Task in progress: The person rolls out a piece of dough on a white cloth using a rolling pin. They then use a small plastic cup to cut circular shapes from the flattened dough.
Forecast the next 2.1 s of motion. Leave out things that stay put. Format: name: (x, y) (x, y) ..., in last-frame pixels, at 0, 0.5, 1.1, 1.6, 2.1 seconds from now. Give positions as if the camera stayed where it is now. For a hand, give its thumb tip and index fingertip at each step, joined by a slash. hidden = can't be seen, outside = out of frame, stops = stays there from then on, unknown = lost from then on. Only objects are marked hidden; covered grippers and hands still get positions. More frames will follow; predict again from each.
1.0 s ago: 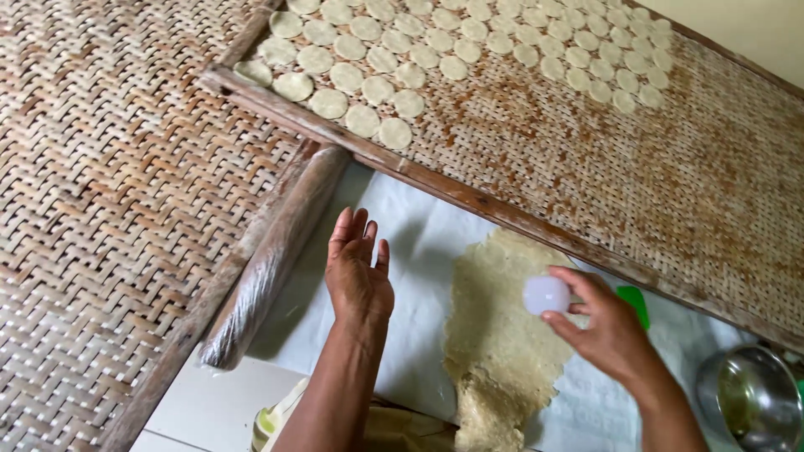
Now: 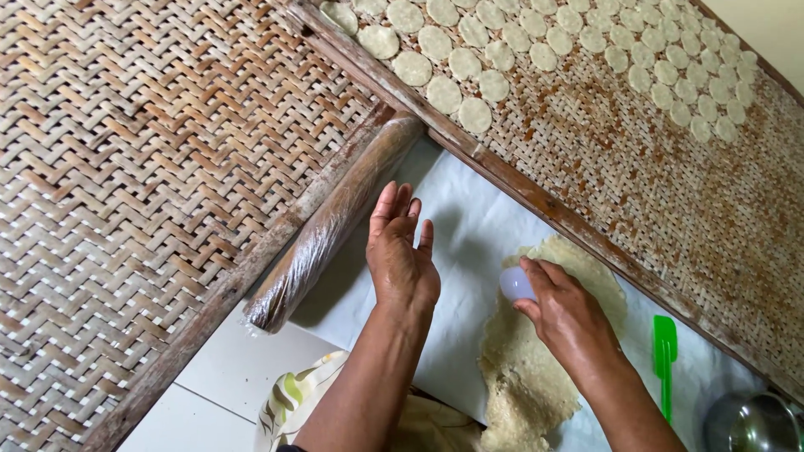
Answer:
small translucent plastic cup: (518, 284) (513, 283) (512, 285) (539, 278) (559, 313)
left hand: (407, 218)/(392, 184) (422, 219)/(399, 186) (429, 220)/(405, 188) (423, 225)/(400, 190) (382, 217)/(363, 179)
right hand: (522, 305)/(530, 264) (520, 306)/(524, 266) (514, 307)/(515, 266) (542, 293)/(552, 264) (556, 338)/(567, 290)

